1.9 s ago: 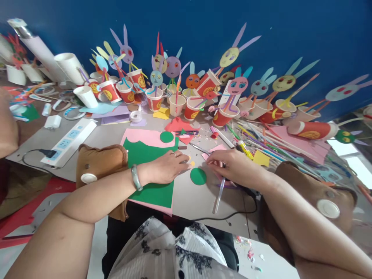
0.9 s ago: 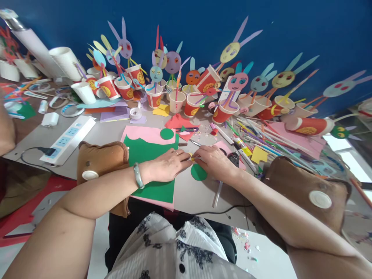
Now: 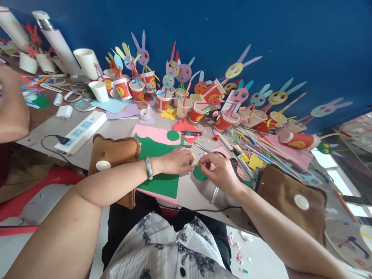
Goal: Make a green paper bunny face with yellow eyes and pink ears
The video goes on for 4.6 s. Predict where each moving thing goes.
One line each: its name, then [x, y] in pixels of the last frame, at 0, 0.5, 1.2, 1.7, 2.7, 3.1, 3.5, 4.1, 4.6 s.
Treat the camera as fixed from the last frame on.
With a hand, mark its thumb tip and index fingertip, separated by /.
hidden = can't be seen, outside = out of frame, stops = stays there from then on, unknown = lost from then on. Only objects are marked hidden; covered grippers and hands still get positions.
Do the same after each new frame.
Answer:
left hand: [195, 169]/[190, 168] [192, 173]/[191, 168] [187, 188]/[195, 174] [186, 191]/[196, 177] [185, 190]/[194, 177] [185, 191]/[197, 174] stops
right hand: [202, 163]/[201, 166] [204, 164]/[203, 162] [205, 166]/[201, 167] [203, 168]/[200, 170] [201, 171]/[197, 170] [204, 172]/[196, 168] [207, 173]/[199, 167] [205, 164]/[203, 162] [202, 159]/[200, 158]

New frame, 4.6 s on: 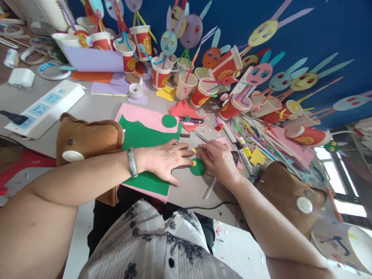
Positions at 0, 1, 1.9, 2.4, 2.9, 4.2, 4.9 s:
small yellow paper eye: [194, 150] hidden hidden [195, 158] [195, 158] [196, 161] [197, 162]
left hand: [178, 184]/[193, 167] [178, 183]/[191, 166] [176, 182]/[189, 165] [176, 182]/[191, 164] [176, 181]/[189, 165] stops
right hand: [200, 150]/[197, 149] [206, 152]/[205, 155] [202, 157]/[199, 154] [200, 158]/[195, 153] [199, 159]/[194, 154] [207, 172]/[196, 166] [210, 170]/[200, 170]

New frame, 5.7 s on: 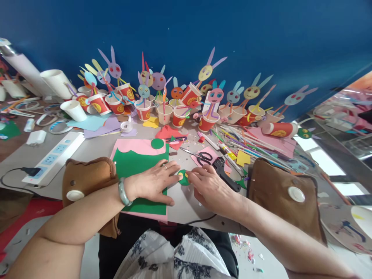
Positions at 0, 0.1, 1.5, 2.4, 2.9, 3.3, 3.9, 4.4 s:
red paper cup with green bunny face: [279, 129] [279, 129] [279, 129] [279, 129] [276, 128] [270, 124] stops
left hand: [173, 205]/[181, 181] [174, 204]/[183, 180] [175, 204]/[186, 179] [178, 206]/[189, 181] [179, 207]/[191, 179] [179, 207]/[190, 179] [177, 207]/[188, 180] [177, 206]/[187, 179]
right hand: [198, 186]/[189, 183] [200, 189]/[189, 185] [195, 186]/[190, 184] [304, 122]/[309, 131] [279, 126]/[287, 124] [281, 125]/[279, 125] [279, 128]/[280, 125] [269, 127]/[273, 123]

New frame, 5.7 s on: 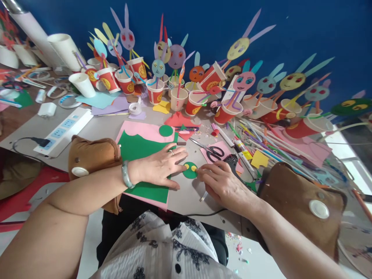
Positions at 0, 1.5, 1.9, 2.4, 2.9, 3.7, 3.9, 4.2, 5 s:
left hand: [180, 190]/[187, 169] [185, 181]/[185, 163] [182, 169]/[182, 167] [179, 156]/[177, 161] [183, 164]/[171, 166] [193, 144]/[173, 153] [177, 130]/[184, 118] [190, 137]/[172, 141] [179, 123]/[166, 130]
right hand: [209, 178]/[198, 181] [206, 174]/[202, 174] [203, 180]/[201, 184] [199, 188]/[196, 190] [237, 232]/[231, 237] [222, 236]/[217, 241] [217, 227]/[212, 230] [215, 216]/[212, 218] [254, 130]/[253, 132]

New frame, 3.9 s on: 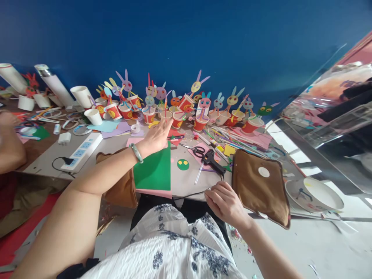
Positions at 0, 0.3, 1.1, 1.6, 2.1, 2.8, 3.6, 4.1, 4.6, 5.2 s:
yellow and white glue stick: [218, 146] [218, 146] [218, 146] [218, 146] [218, 146] [212, 138] [210, 135] [206, 134] stops
left hand: [170, 137]/[173, 129] [179, 141]/[167, 146] [170, 134]/[162, 140] [165, 142]/[169, 139] [164, 137]/[167, 137] [173, 143]/[172, 142] [174, 139]/[172, 141] stops
right hand: [207, 194]/[205, 197] [205, 188]/[203, 190] [218, 132]/[218, 133] [215, 145]/[222, 148] [216, 145]/[221, 148] [211, 140]/[214, 140] [208, 138]/[211, 138] [205, 134]/[208, 136] stops

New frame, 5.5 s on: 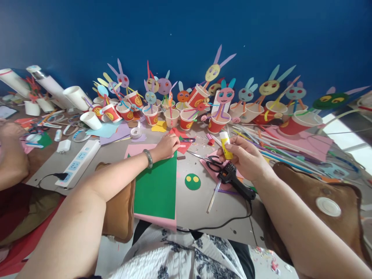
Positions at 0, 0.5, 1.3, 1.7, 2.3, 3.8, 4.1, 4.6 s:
yellow and white glue stick: [226, 145] [224, 148] [213, 156] [213, 156] [257, 137] [228, 148] [213, 155] [233, 146]
black-handled scissors: [206, 160] [206, 160] [206, 160] [206, 160] [206, 160] [206, 160] [208, 159] [214, 147]
left hand: [178, 144]/[177, 147] [193, 154]/[190, 157] [201, 162]/[195, 163] [197, 158]/[198, 161] [196, 151]/[186, 156] [192, 152]/[186, 148] stops
right hand: [222, 145]/[227, 147] [211, 151]/[214, 153] [198, 160]/[200, 168] [198, 160]/[199, 167] [234, 135]/[237, 147] [215, 152]/[224, 157] [213, 162]/[217, 161] [222, 153]/[228, 152]

